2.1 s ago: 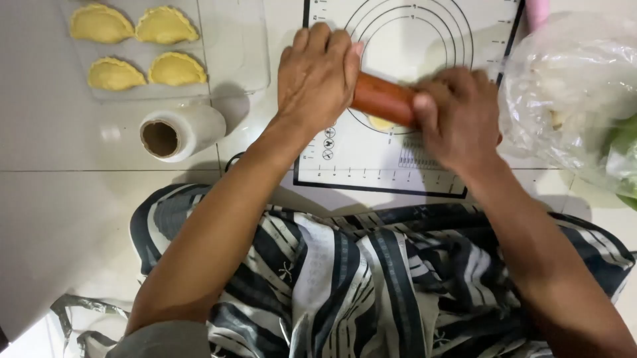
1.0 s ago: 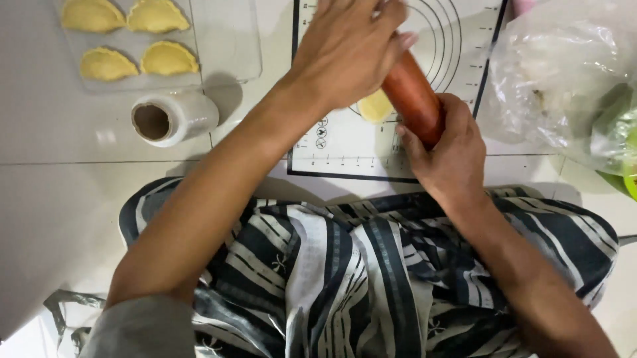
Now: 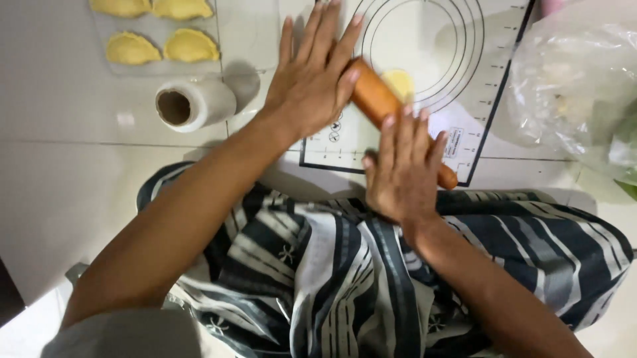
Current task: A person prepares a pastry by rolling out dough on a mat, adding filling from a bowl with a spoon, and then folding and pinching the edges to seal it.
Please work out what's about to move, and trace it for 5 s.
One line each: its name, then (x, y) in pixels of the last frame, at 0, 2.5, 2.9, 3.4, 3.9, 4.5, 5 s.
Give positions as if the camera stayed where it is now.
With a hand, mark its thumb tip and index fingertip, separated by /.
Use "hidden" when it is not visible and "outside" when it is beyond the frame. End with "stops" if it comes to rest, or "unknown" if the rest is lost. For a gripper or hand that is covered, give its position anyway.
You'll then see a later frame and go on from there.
wooden rolling pin: (379, 101) (382, 68) (393, 112) (400, 96) (408, 68) (390, 104) (392, 129)
left hand: (362, 67)/(358, 17) (313, 24)/(302, 19) (368, 124)/(354, 99) (378, 62)/(373, 30) outside (365, 95)/(354, 42) (362, 152)/(361, 100)
right hand: (365, 155)/(393, 113) (392, 2)/(401, 26) (412, 107)/(440, 56) (429, 78)/(461, 36) (454, 24)/outside (402, 104)/(421, 59) (404, 159)/(412, 115)

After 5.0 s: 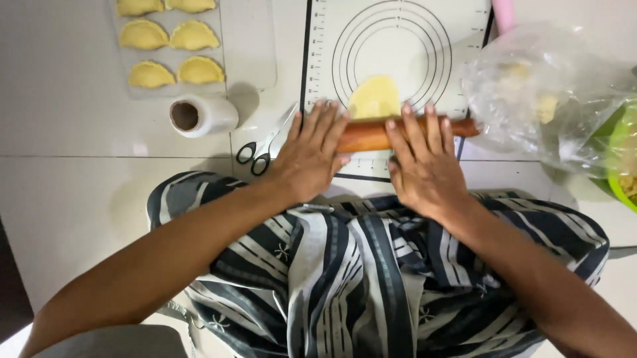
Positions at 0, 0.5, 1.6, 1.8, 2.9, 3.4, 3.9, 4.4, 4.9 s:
wooden rolling pin: (376, 134) (376, 90) (400, 109) (399, 93) (379, 129) (381, 130) (387, 99) (384, 125) (378, 131)
left hand: (351, 156)/(349, 110) (332, 70)/(316, 39) (409, 60)/(410, 16) (435, 24)/(427, 3) (353, 151)/(340, 109) (361, 158)/(353, 115) (370, 89)/(355, 44) (366, 138)/(360, 93) (362, 142)/(347, 102)
right hand: (389, 162)/(392, 120) (377, 48)/(378, 15) (408, 145)/(427, 115) (395, 127)/(424, 96) (398, 151)/(405, 108) (399, 151)/(399, 113) (409, 83)/(421, 43) (396, 136)/(399, 93) (385, 144)/(389, 107)

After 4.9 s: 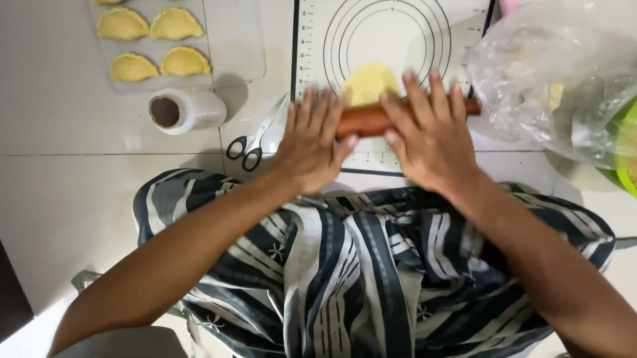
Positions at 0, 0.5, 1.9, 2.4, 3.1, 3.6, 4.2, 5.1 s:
wooden rolling pin: (375, 119) (377, 124) (431, 123) stops
pastry dough wrapper: (370, 89) (370, 89) (369, 128) (523, 175) outside (512, 167) (557, 171) (566, 120)
clear plastic bag with dough balls: (552, 82) (552, 82) (552, 82) (552, 82) (552, 82) (547, 72) (517, 13) (517, 13)
green bowl of filling: (624, 147) (624, 147) (624, 147) (624, 147) (624, 147) (624, 147) outside (579, 113)
metal spoon: hidden hidden hidden outside outside outside outside (550, 114)
left hand: (358, 132)/(342, 89) (364, 153)/(347, 105) (334, 105)/(377, 98) (462, 121)/(514, 125) (594, 138)/outside (470, 121)/(514, 127) (500, 127)/(542, 137) (486, 83)/(530, 86)
right hand: (383, 133)/(387, 93) (391, 134)/(397, 91) (379, 147)/(373, 140) (539, 153)/(527, 138) (629, 205)/(625, 192) (519, 150)/(515, 131) outside (532, 150)/(557, 172)

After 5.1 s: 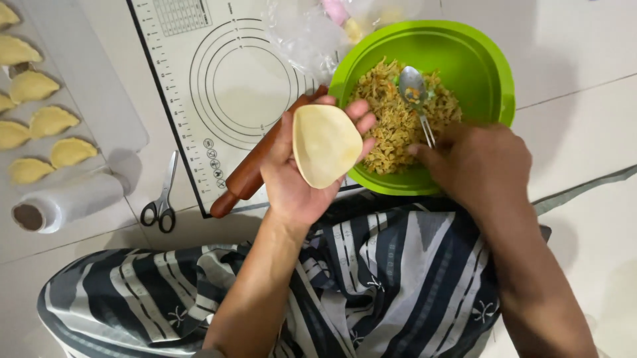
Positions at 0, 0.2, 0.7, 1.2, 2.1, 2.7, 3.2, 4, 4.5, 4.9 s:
pastry dough wrapper: (325, 144) (310, 138) (315, 136) (335, 143) (340, 154) (334, 153) (311, 144) (317, 144) stops
metal spoon: (420, 107) (435, 97) (426, 101) (462, 116) (380, 156) (397, 162) (418, 135) (443, 102) (463, 99) (427, 101)
left hand: (288, 114)/(333, 105) (271, 109)/(314, 93) (276, 109)/(320, 97) (293, 115)/(349, 105) (301, 124)/(349, 109) (296, 122)/(342, 110) (272, 120)/(320, 100) (276, 117)/(326, 98) stops
right hand: (411, 148)/(445, 161) (470, 133)/(469, 134) (464, 103)/(460, 108) (520, 129)/(511, 138) (432, 180)/(438, 188) (465, 212)/(464, 212) unknown

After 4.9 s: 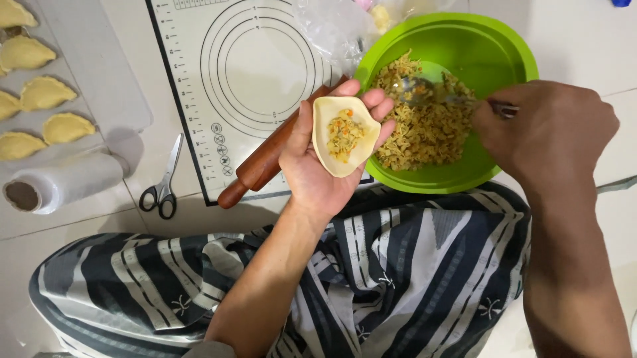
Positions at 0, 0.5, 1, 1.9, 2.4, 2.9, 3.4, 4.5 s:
pastry dough wrapper: (344, 135) (344, 135) (346, 138) (346, 147) (342, 148) (325, 141) (350, 130) (224, 157)
metal spoon: (450, 98) (470, 121) (395, 157) (452, 117) (371, 108) stops
left hand: (304, 104)/(357, 87) (304, 106)/(355, 88) (309, 107)/(360, 90) (311, 110)/(360, 99) (295, 113)/(356, 108) (274, 118)/(342, 110) (342, 142)/(356, 94) (222, 192)/(217, 141)
right hand: (492, 103)/(499, 108) (523, 140)/(527, 136) (458, 190)/(468, 193) (491, 132)/(496, 127) (368, 149)/(376, 141) (322, 184)/(337, 161) (375, 141)/(384, 128) (249, 171)/(245, 134)

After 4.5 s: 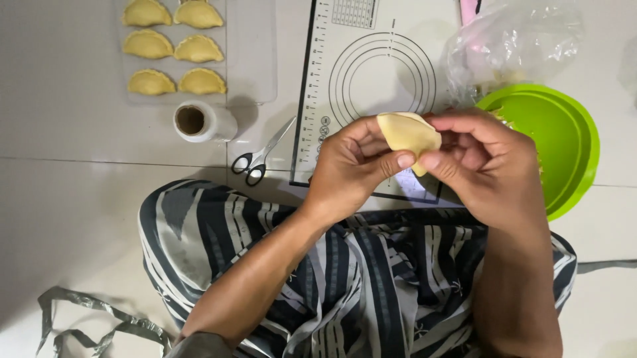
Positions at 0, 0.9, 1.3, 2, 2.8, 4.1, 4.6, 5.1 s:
pastry dough wrapper: (410, 137) (404, 136) (400, 126) (393, 125) (403, 134) (414, 139) (409, 132) (406, 128)
left hand: (413, 161)/(410, 125) (405, 147)/(404, 122) (405, 151)/(393, 111) (405, 150)/(389, 107) (400, 144)/(398, 118) (395, 140)/(407, 123) (404, 148)/(400, 114) (398, 139)/(394, 106)
right hand: (422, 154)/(431, 126) (402, 148)/(412, 132) (416, 147)/(426, 120) (423, 141)/(439, 113) (416, 148)/(419, 121) (431, 139)/(432, 126) (408, 147)/(428, 119) (409, 149)/(430, 111)

